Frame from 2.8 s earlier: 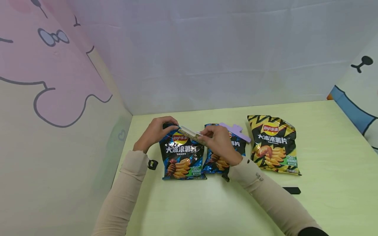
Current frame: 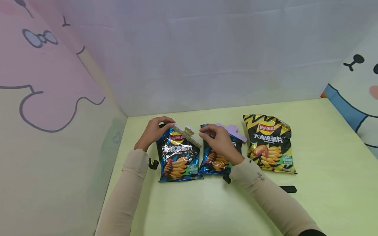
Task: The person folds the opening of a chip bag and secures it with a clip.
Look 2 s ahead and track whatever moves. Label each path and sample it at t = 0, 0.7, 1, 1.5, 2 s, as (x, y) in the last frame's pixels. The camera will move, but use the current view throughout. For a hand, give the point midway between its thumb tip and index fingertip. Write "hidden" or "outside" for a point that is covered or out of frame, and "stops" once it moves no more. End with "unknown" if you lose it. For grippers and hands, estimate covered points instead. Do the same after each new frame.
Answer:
left hand: (173, 124) (175, 124) (175, 125) (178, 123) (197, 117)
right hand: (198, 133) (220, 136) (224, 137) (236, 135) (245, 134)

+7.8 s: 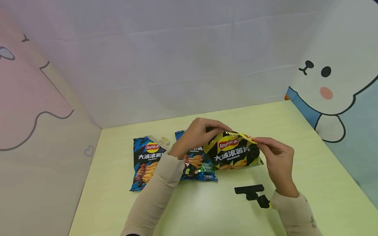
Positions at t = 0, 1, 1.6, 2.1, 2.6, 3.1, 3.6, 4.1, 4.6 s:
yellow and black chip bag: (232, 151) (201, 183) (193, 184) (194, 174) (196, 173) (196, 173) (199, 173) stops
black bag clip: (250, 191) (250, 191) (250, 191) (250, 191) (250, 191) (250, 191) (250, 191) (250, 191) (237, 188)
left hand: (226, 130) (191, 160) (185, 159) (187, 148) (189, 146) (192, 148) (195, 148) stops
right hand: (256, 140) (227, 169) (213, 167) (211, 156) (211, 152) (212, 153) (225, 156) (250, 186) (250, 199)

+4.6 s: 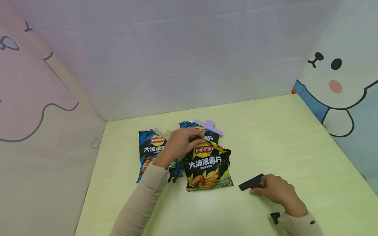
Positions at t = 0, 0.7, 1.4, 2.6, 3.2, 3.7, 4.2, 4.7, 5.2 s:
yellow and black chip bag: (207, 166) (207, 166) (206, 165) (210, 165) (210, 165) (211, 164) (211, 161) (217, 156) (236, 137)
black bag clip: (253, 183) (247, 168) (240, 143) (223, 139) (225, 139) (227, 136) (236, 134) (249, 133) (259, 109)
left hand: (204, 141) (203, 140) (204, 140) (205, 141) (204, 136) (199, 136) (200, 156) (213, 159) (219, 151)
right hand: (256, 193) (252, 173) (244, 146) (222, 144) (220, 143) (220, 142) (223, 139) (231, 129) (251, 108)

